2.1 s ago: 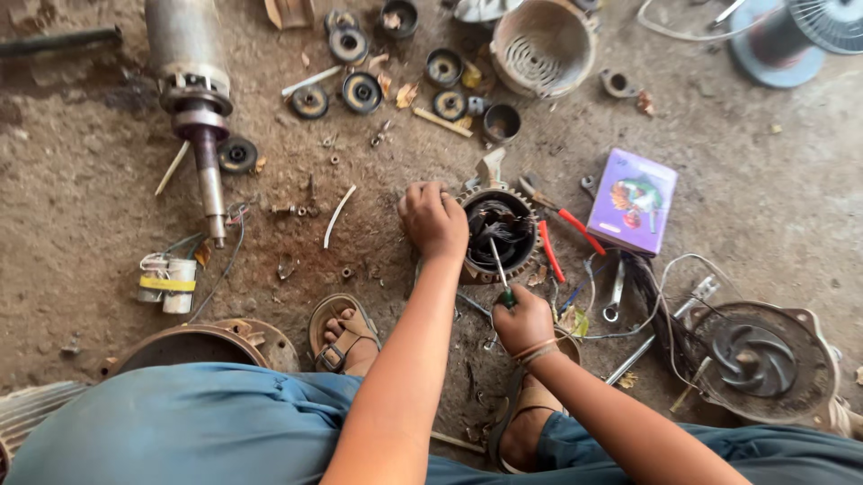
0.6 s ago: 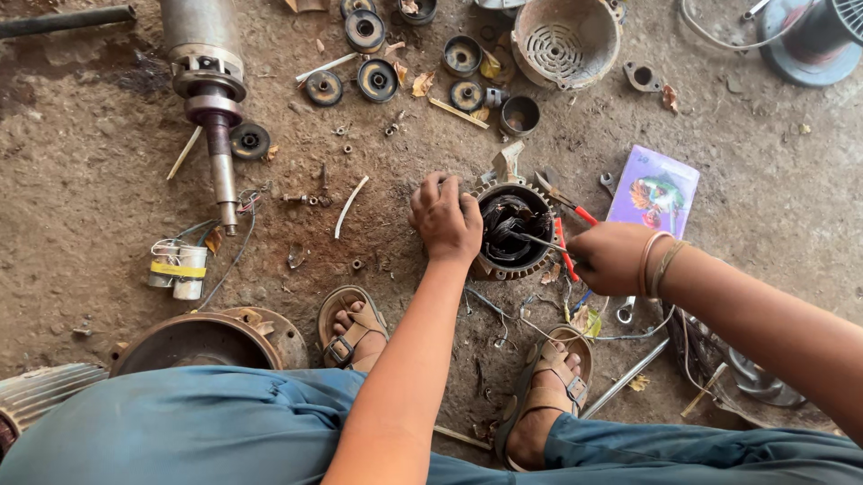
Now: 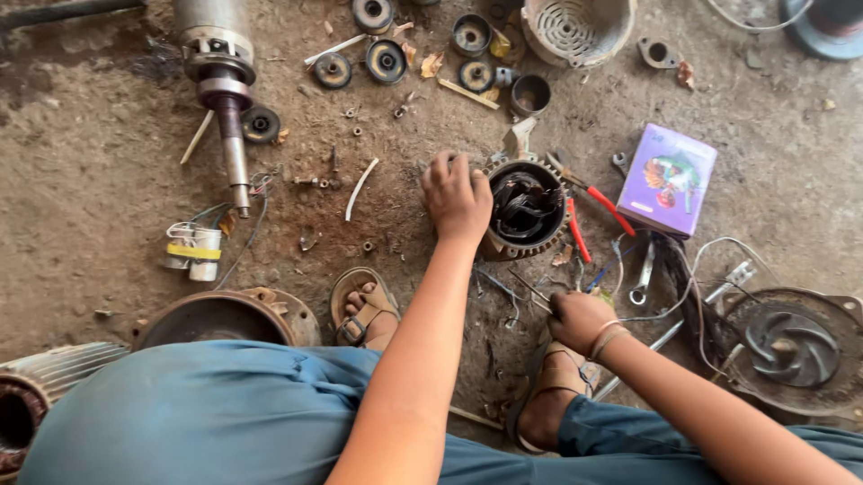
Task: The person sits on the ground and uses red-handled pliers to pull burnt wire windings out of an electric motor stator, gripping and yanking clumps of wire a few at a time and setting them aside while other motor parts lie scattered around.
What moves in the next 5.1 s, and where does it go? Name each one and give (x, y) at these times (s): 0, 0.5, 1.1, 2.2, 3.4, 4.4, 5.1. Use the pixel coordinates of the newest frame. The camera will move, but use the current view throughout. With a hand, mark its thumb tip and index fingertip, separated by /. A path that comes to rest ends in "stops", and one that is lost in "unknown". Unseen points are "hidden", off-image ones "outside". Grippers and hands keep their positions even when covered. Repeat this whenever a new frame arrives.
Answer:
red-handled cutting pliers: (580, 202) (581, 184) (578, 190) (547, 278) (545, 270) (549, 253) (548, 247)
green-handled screwdriver: (542, 298) (511, 290) stops
left hand: (476, 170)/(468, 157) (476, 166)/(469, 156) (479, 166)/(472, 154) (509, 250)/(494, 269) (588, 262)/(566, 292) (583, 239)/(553, 262) (569, 252)/(559, 262)
right hand: (548, 317)/(559, 309) (571, 236)/(609, 183) (563, 217)/(598, 179) (571, 303)/(547, 296) (556, 323)/(534, 294) (564, 303)/(551, 293) (554, 338)/(544, 329)

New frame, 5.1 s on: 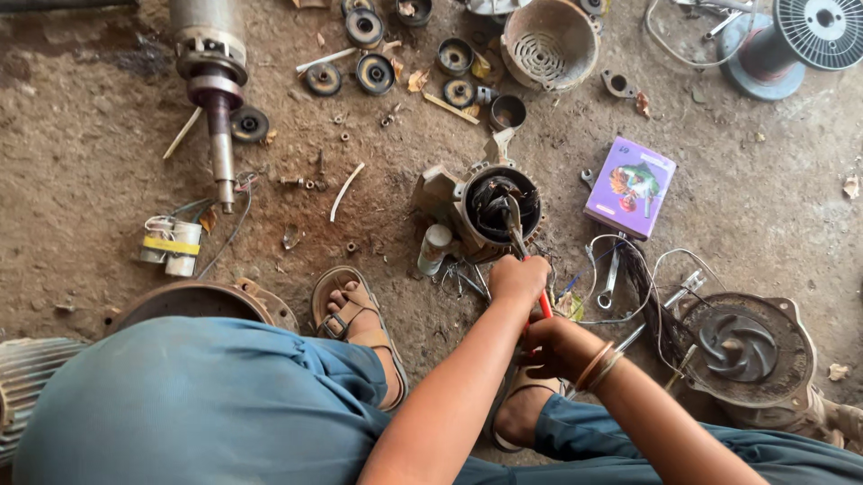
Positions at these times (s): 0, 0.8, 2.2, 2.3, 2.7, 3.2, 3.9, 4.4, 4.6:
left hand: (542, 262)/(532, 273) (540, 266)/(530, 274) (548, 270)/(533, 280) (548, 270)/(532, 279) (543, 276)/(533, 286) (545, 276)/(520, 284) stops

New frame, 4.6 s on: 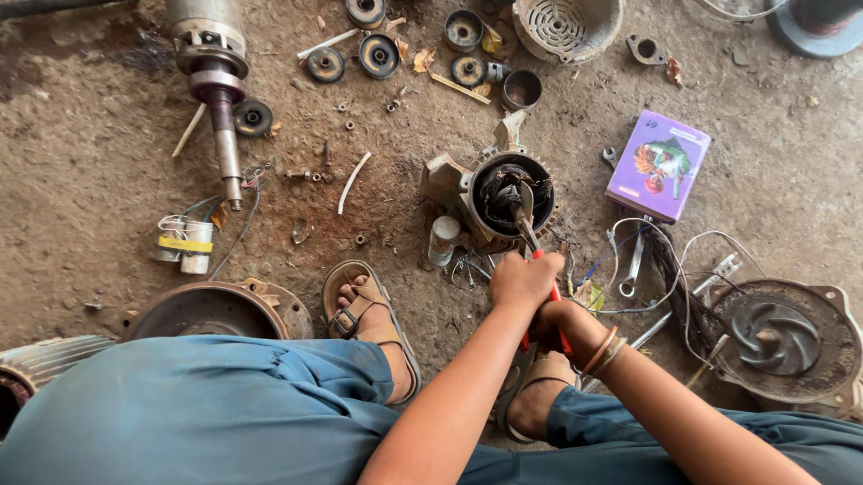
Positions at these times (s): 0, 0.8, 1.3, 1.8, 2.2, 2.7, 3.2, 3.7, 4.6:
red-handled cutting pliers: (534, 247) (534, 248) (538, 256) (529, 262) (530, 264) (535, 259) stops
left hand: (554, 262)/(532, 273) (562, 254)/(530, 270) (574, 258)/(579, 269) (531, 289)/(552, 274) (534, 290)/(555, 274) (550, 273)/(558, 280) (545, 265)/(534, 273) (553, 266)/(527, 275) (547, 266)/(527, 281)
right hand: (541, 320)/(530, 325) (541, 317)/(531, 324) (543, 311)/(544, 297) (521, 346)/(525, 315) (525, 343)/(531, 316) (549, 319)/(572, 292) (531, 324)/(528, 323) (540, 332)/(518, 334) (535, 339)/(525, 337)

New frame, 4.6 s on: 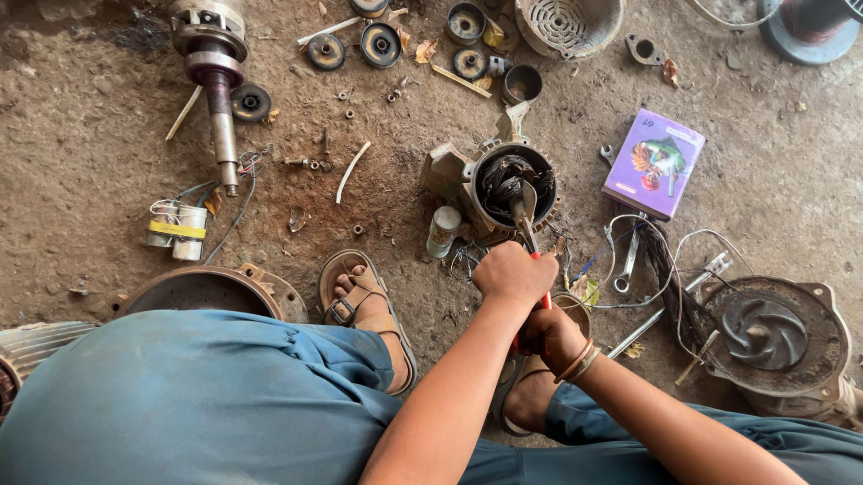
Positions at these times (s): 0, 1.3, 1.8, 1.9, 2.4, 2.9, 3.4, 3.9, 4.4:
red-handled cutting pliers: (530, 245) (524, 241) (528, 242) (530, 240) (528, 246) (528, 249) (707, 269) (715, 245) (727, 234)
left hand: (544, 258)/(524, 273) (536, 250)/(521, 264) (545, 249)/(516, 263) (551, 245)/(521, 263) (548, 252)/(529, 266) (551, 252)/(524, 275) (514, 206)/(519, 191) (503, 189)/(505, 191) (484, 192)/(476, 190)
right hand: (530, 331)/(520, 329) (524, 321)/(509, 301) (526, 320)/(506, 317) (536, 316)/(514, 311) (532, 315)/(518, 304) (529, 319)/(516, 304) (717, 357)/(653, 309) (723, 346)/(677, 296) (740, 374)/(698, 314)

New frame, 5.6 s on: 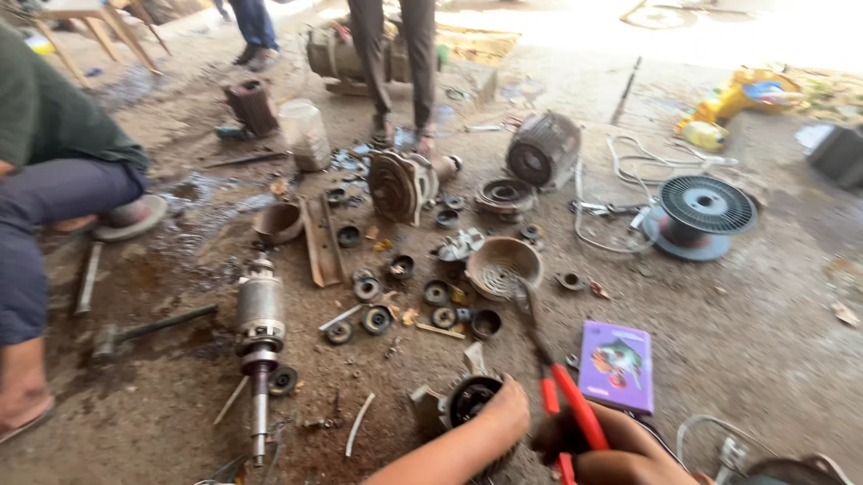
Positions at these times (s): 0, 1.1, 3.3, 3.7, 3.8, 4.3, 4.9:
red-handled cutting pliers: (556, 377) (569, 419) hidden (518, 470) outside (522, 474) (516, 459)
left hand: (518, 428)/(519, 411) (514, 419)/(515, 393) unknown

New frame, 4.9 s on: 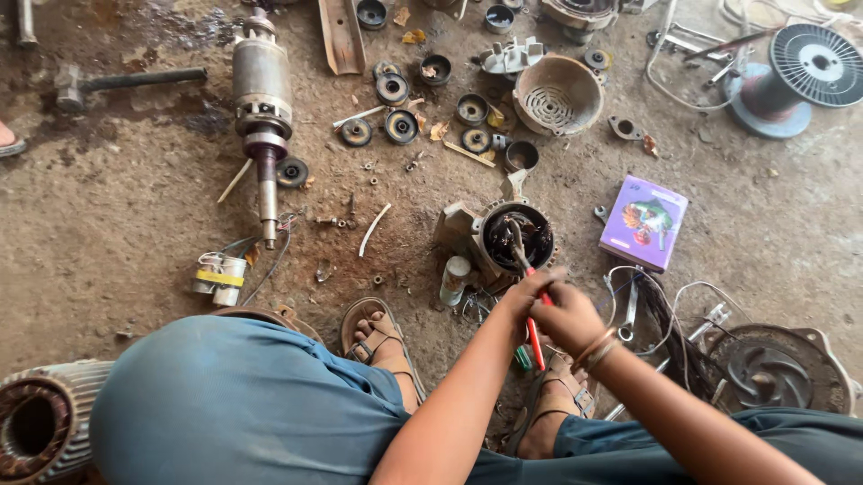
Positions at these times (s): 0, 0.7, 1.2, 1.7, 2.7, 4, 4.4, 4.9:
red-handled cutting pliers: (530, 283) (540, 278) (540, 286) (538, 286) (535, 288) (534, 316) (537, 315) (551, 324)
left hand: (559, 262)/(558, 282) (557, 287)/(553, 303) (555, 298)/(546, 310) (562, 291)/(543, 309) (565, 298)/(540, 312) (564, 321)/(556, 342) (568, 312)/(555, 332) (578, 293)/(569, 323)
right hand: (535, 310)/(534, 303) (560, 348)/(552, 347) (561, 360)/(549, 355) (554, 352)/(543, 351) (553, 353)/(543, 357) (551, 396)/(534, 382) (563, 387)/(553, 383) (593, 407)/(569, 398)

